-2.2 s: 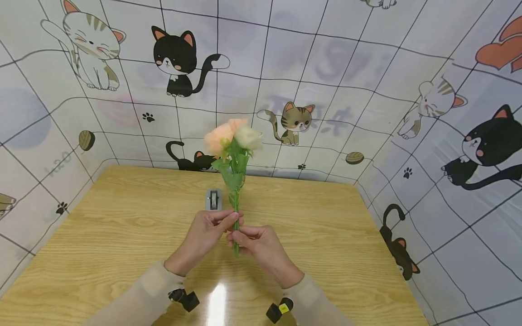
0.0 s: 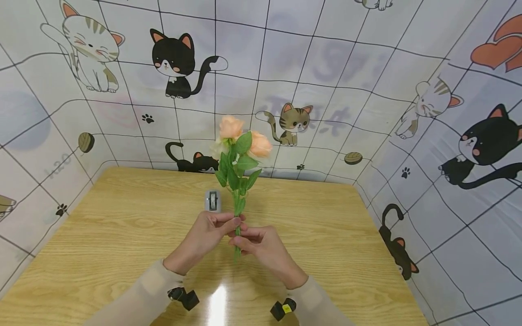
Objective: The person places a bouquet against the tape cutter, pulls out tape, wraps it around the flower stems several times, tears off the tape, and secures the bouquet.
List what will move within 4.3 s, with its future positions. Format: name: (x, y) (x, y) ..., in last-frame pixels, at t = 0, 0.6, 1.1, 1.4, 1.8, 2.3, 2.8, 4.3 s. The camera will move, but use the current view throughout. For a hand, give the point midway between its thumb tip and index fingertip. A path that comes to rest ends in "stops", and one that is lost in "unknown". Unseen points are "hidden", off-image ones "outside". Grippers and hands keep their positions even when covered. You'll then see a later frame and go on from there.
bouquet of peach and white roses: (238, 169) (239, 169) (240, 169) (238, 170) (237, 173) (239, 174) (242, 177) (318, 201)
left hand: (246, 222) (247, 220) (248, 220) (250, 219) (251, 221) (254, 221) (251, 223) (185, 213)
right hand: (235, 237) (237, 236) (236, 233) (239, 234) (240, 236) (243, 237) (250, 237) (328, 240)

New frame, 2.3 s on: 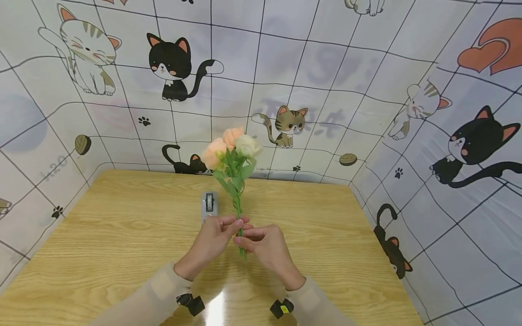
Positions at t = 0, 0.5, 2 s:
bouquet of peach and white roses: (235, 175) (238, 178) (313, 202)
left hand: (250, 222) (247, 224) (181, 214)
right hand: (239, 238) (246, 237) (324, 240)

